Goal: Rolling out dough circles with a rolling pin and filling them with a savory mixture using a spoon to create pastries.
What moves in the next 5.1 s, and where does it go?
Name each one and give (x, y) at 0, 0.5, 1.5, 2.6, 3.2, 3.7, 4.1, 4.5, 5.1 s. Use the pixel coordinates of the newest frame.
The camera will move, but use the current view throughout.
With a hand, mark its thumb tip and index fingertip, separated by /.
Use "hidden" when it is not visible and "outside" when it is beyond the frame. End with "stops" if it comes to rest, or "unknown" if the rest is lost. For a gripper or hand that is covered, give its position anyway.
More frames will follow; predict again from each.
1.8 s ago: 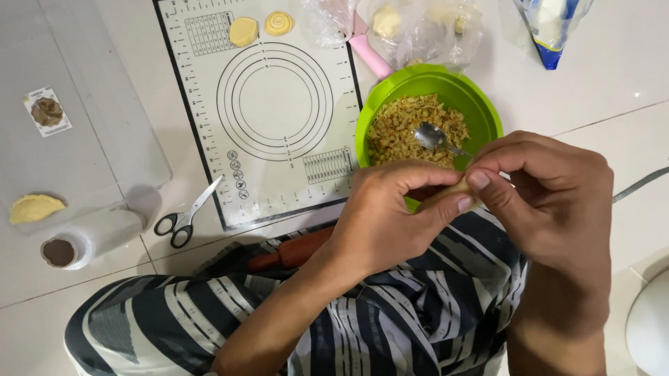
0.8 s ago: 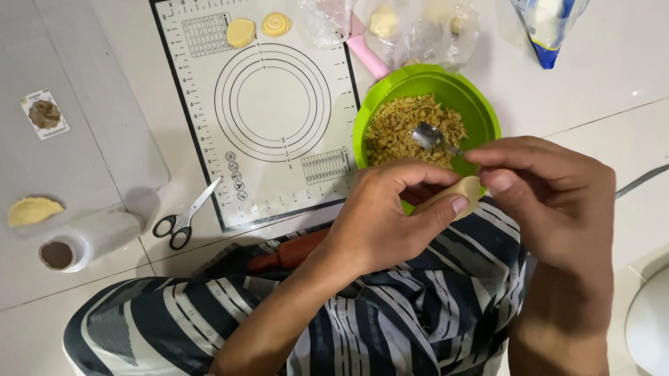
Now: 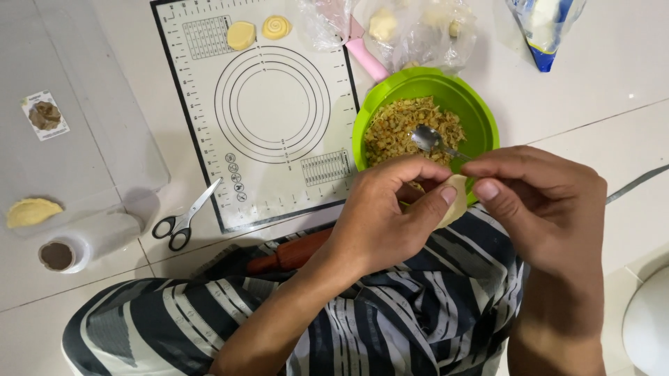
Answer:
folded filled dough pastry: (448, 202) (446, 200) (438, 206) (439, 203) (442, 197) (442, 197) (436, 194) (433, 200) (452, 198)
left hand: (450, 197)/(453, 190) (451, 192)/(453, 193) (439, 202)/(444, 200) (440, 187)/(447, 186) (446, 189)/(446, 189) (454, 191)/(450, 189) (447, 188)/(446, 186) (441, 181)/(446, 171) (460, 195)/(461, 186)
right hand: (476, 192)/(473, 171) (463, 184)/(469, 180) (461, 191)/(461, 184) (461, 216)/(452, 186) (461, 190)/(466, 181) (463, 197)/(471, 181) (456, 186)/(459, 184) (453, 212)/(449, 180) (478, 202)/(478, 191)

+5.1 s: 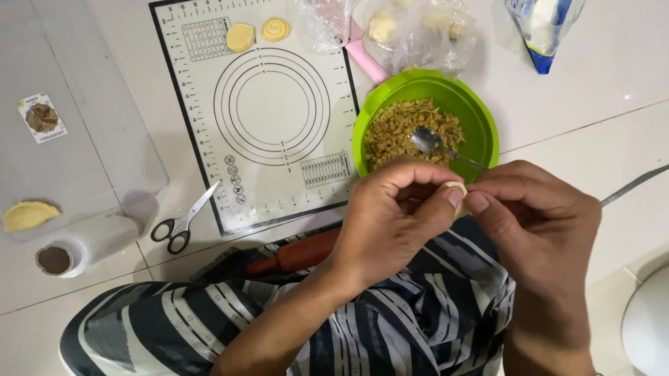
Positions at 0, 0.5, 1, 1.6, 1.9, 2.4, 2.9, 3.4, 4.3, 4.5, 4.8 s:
folded filled dough pastry: (447, 201) (444, 203) (436, 200) (440, 200) (447, 200) (445, 200) (438, 200) (434, 197) (448, 197) (446, 198) (439, 202)
left hand: (455, 198)/(456, 188) (453, 204)/(455, 199) (445, 200)/(448, 192) (456, 201)/(453, 193) (455, 199)/(456, 189) (451, 205)/(457, 190) (452, 202)/(455, 200) (450, 199)/(446, 191) (455, 216)/(465, 176) (457, 215)/(459, 181) (454, 214)/(459, 193)
right hand: (472, 204)/(472, 194) (467, 197)/(474, 193) (458, 194)/(470, 186) (459, 206)/(465, 186) (466, 201)/(470, 189) (475, 205)/(471, 186) (462, 197)/(473, 186) (459, 207)/(468, 193) (478, 200)/(474, 182) (475, 204)/(476, 191) (468, 216)/(467, 200)

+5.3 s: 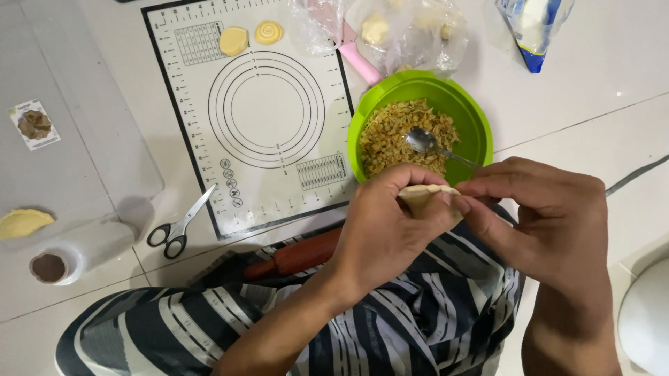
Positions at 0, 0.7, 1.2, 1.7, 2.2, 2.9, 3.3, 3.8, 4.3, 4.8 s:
folded filled dough pastry: (430, 201) (427, 198) (430, 200) (431, 204) (424, 197) (430, 197) (427, 202) (423, 205) (416, 196) (424, 202)
left hand: (456, 206)/(447, 195) (444, 198)/(446, 190) (448, 205)/(446, 195) (448, 209)/(447, 201) (444, 200)/(444, 191) (455, 208)/(453, 179) (445, 207)/(448, 188) (442, 212)/(443, 202) (434, 200)/(432, 187) (448, 210)/(445, 194)
right hand: (461, 208)/(465, 188) (454, 207)/(465, 189) (464, 206)/(463, 190) (463, 206)/(466, 189) (451, 204)/(459, 194) (459, 201)/(456, 192) (461, 208)/(460, 196) (459, 217)/(456, 205) (453, 203)/(451, 187) (458, 212)/(456, 195)

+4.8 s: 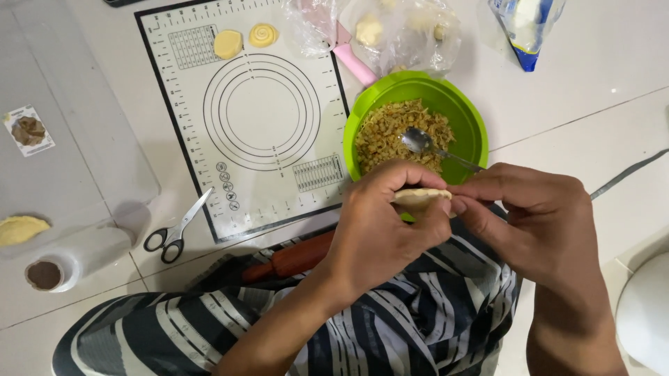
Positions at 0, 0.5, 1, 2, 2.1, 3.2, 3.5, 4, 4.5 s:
folded filled dough pastry: (421, 202) (418, 201) (416, 201) (408, 195) (409, 195) (420, 204) (422, 205) (411, 202) (417, 207)
left hand: (445, 209)/(442, 194) (440, 209)/(434, 185) (440, 209)/(432, 180) (431, 201)/(421, 171) (434, 202)/(422, 172) (446, 212)/(435, 173) (445, 215)/(440, 166) (439, 209)/(430, 162) (442, 214)/(437, 160)
right hand: (455, 211)/(453, 195) (457, 213)/(453, 202) (452, 200)/(460, 197) (445, 216)/(443, 197) (458, 209)/(457, 205) (462, 216)/(461, 201) (460, 218)/(457, 198) (448, 201)/(456, 195) (456, 221)/(468, 209)

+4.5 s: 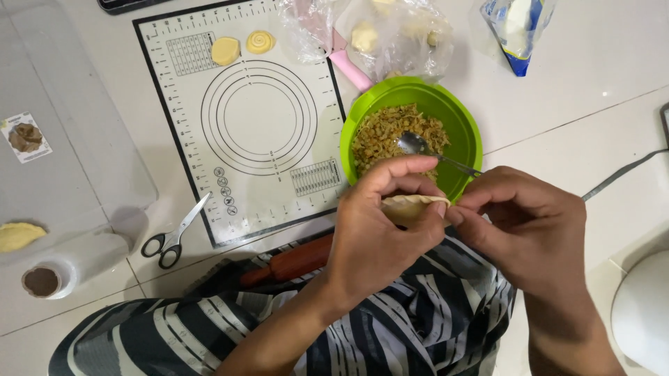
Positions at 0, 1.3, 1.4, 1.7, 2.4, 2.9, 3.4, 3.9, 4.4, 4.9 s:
folded filled dough pastry: (414, 209) (421, 213) (421, 215) (419, 212) (422, 207) (429, 202) (428, 213) (419, 220) (413, 214) (421, 221)
left hand: (438, 215)/(432, 163) (444, 223)/(428, 175) (449, 226)/(425, 170) (440, 222)/(419, 167) (446, 217)/(423, 164) (449, 218)/(431, 157) (439, 215)/(439, 164) (441, 230)/(442, 181) (439, 221)/(432, 173) (441, 231)/(440, 177)
right hand: (452, 222)/(463, 210) (471, 225)/(460, 214) (468, 230)/(462, 218) (466, 215)/(461, 209) (458, 215)/(455, 207) (466, 225)/(463, 197) (477, 220)/(470, 211) (467, 238)/(458, 216) (446, 225)/(451, 211) (460, 232)/(456, 206)

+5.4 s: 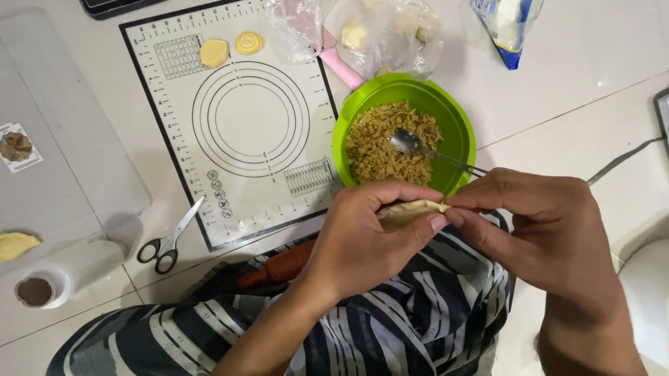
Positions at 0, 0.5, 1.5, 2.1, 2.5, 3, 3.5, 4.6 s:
left hand: (436, 224)/(438, 203) (437, 223)/(436, 221) (430, 228)/(433, 222) (427, 213)/(433, 200) (440, 219)/(442, 212) (445, 241)/(448, 202) (437, 227)/(443, 205) (434, 225)/(441, 210)
right hand: (456, 225)/(447, 206) (467, 230)/(451, 216) (448, 233)/(447, 214) (442, 221)/(445, 211) (468, 228)/(458, 204) (465, 220)/(464, 209) (460, 228)/(457, 214) (448, 222)/(454, 206)

